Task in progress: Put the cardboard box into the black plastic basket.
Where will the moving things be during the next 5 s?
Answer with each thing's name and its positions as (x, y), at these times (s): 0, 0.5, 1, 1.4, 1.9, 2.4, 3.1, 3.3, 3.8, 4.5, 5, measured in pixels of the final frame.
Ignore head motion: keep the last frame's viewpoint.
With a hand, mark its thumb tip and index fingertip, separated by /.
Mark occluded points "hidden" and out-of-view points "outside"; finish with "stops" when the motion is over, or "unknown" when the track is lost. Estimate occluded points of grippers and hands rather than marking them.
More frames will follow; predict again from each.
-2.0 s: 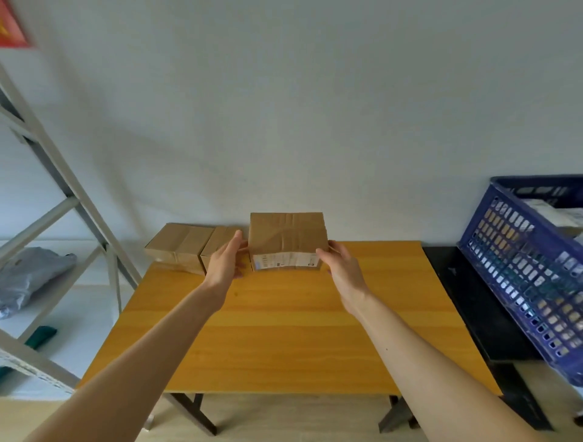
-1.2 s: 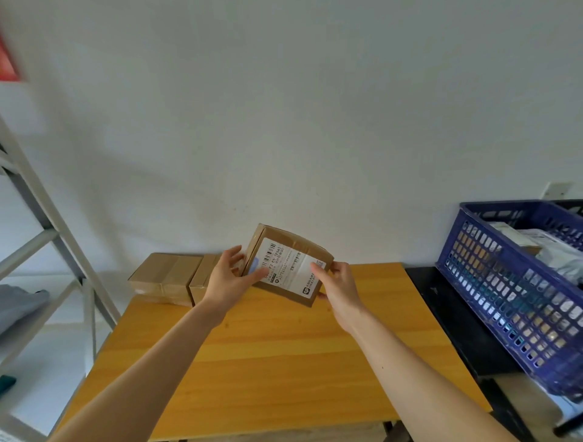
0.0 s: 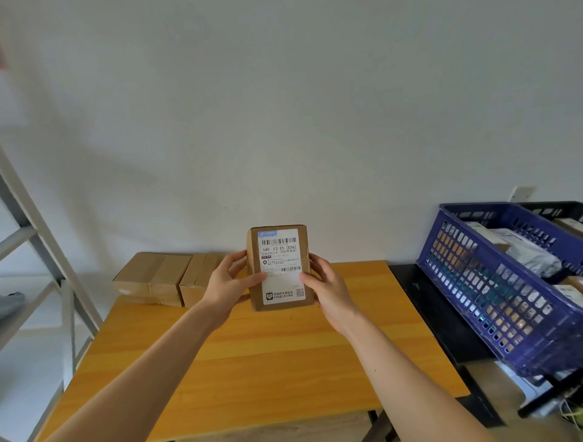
small cardboard box with blue-marked label: (280, 267) (329, 294) (486, 334) outside outside outside outside outside outside outside outside
left hand: (266, 275)/(253, 252) (312, 300)/(301, 271) (461, 336)/(439, 296) outside/(581, 331) outside outside outside outside outside outside outside/(572, 222)
right hand: (299, 275)/(302, 254) (349, 302)/(354, 285) (512, 346)/(518, 332) outside outside outside outside outside outside outside outside

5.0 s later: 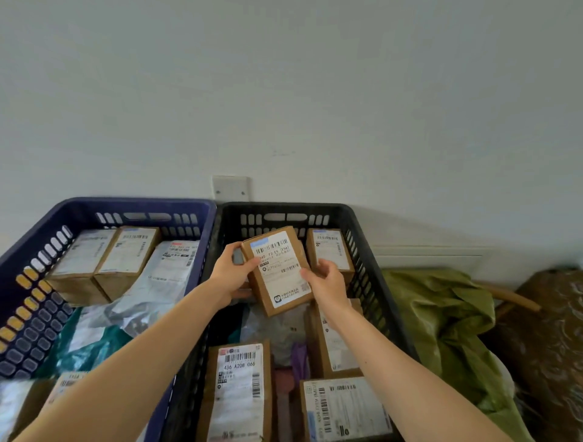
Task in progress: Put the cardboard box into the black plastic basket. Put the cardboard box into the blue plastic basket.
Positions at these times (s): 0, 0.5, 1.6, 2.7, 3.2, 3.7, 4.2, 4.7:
small cardboard box with blue-marked label: (278, 271) (284, 262) (265, 313) (265, 317) (264, 315) (264, 315) hidden hidden
left hand: (260, 259)/(249, 244) (253, 253)/(241, 260) (249, 321)/(234, 290) (264, 315)/(252, 296) (244, 281)/(235, 254) outside outside outside
right hand: (303, 270)/(320, 257) (309, 257)/(323, 257) (279, 311)/(289, 279) (274, 312)/(267, 285) (238, 262)/(234, 237) outside outside outside

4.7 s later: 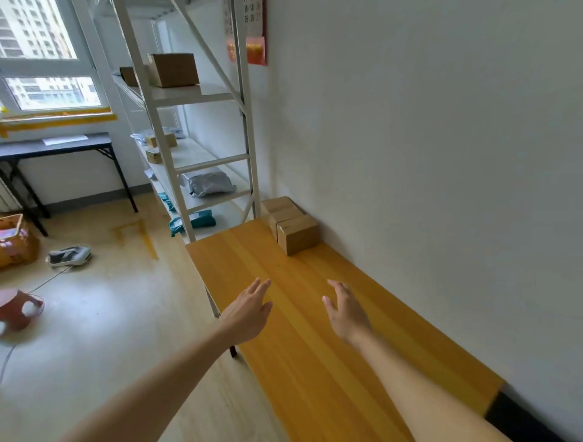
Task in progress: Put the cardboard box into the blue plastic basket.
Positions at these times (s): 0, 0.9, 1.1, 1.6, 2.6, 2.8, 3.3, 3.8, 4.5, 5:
large taped cardboard box with red-marked label: (281, 213) (281, 213) (281, 213) (281, 213) (278, 213) (273, 210) (265, 187) (266, 179) (263, 174) (254, 170)
left hand: (272, 298)/(271, 273) (233, 216)/(240, 205) (241, 207)/(247, 198) (247, 205)/(250, 197) (252, 211)/(263, 207) (253, 206)/(261, 201) (252, 166)/(258, 169) (249, 162)/(256, 162) (244, 172)/(250, 158) (241, 164)/(247, 156)
right hand: (325, 293)/(329, 278) (271, 231)/(280, 229) (274, 226)/(283, 225) (270, 218)/(277, 220) (266, 227)/(282, 229) (264, 224)/(280, 224) (258, 201)/(275, 198) (267, 179)/(287, 174) (258, 175)/(278, 176) (251, 170)/(266, 169)

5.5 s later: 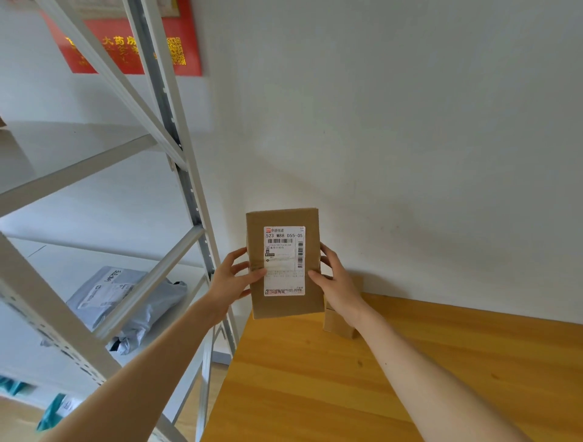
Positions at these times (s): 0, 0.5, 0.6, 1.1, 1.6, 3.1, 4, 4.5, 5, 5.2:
large taped cardboard box with red-marked label: (284, 262) (286, 284) (289, 283) (323, 317) (493, 427) hidden outside outside outside outside
left hand: (265, 268)/(251, 248) (264, 288)/(251, 266) (266, 287)/(252, 265) (299, 314)/(292, 283) (457, 407)/(443, 353) unknown
right hand: (309, 269)/(315, 241) (313, 289)/(317, 260) (315, 290)/(321, 261) (350, 335)/(362, 305) outside unknown

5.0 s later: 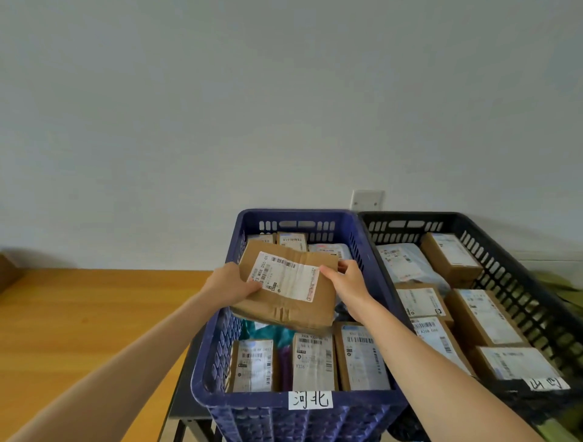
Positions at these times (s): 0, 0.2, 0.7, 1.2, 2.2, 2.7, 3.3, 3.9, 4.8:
large taped cardboard box with red-marked label: (286, 285) (284, 286) (283, 290) (284, 291) (279, 302) stops
left hand: (261, 281)/(244, 282) (268, 288)/(242, 266) (277, 301)/(245, 263) (292, 302)/(257, 261) (323, 292)/(303, 250) (323, 291)/(306, 254) (329, 295)/(314, 258) (296, 316)/(290, 275) (279, 330)/(285, 288)
right hand: (320, 266)/(330, 260) (317, 265)/(327, 261) (315, 267)/(323, 264) (328, 263)/(327, 269) (327, 274)/(332, 285) (324, 272)/(331, 284) (326, 272)/(335, 273) (302, 287)/(304, 265) (294, 307)/(292, 283)

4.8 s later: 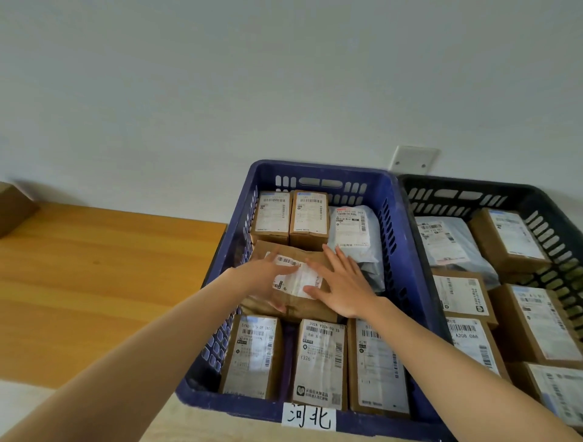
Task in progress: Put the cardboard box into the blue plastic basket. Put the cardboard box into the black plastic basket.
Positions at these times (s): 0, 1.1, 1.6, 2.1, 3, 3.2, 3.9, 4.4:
large taped cardboard box with red-marked label: (291, 281) (229, 280) hidden hidden hidden hidden hidden hidden
small plain cardboard box: (15, 208) (15, 208) (15, 208) (15, 208) (28, 215) (31, 216) (33, 219) (27, 193)
left hand: (285, 309)/(298, 260) outside outside outside outside outside outside outside
right hand: (305, 285)/(306, 255) (29, 234)/(45, 209) outside outside outside outside outside/(7, 209) outside

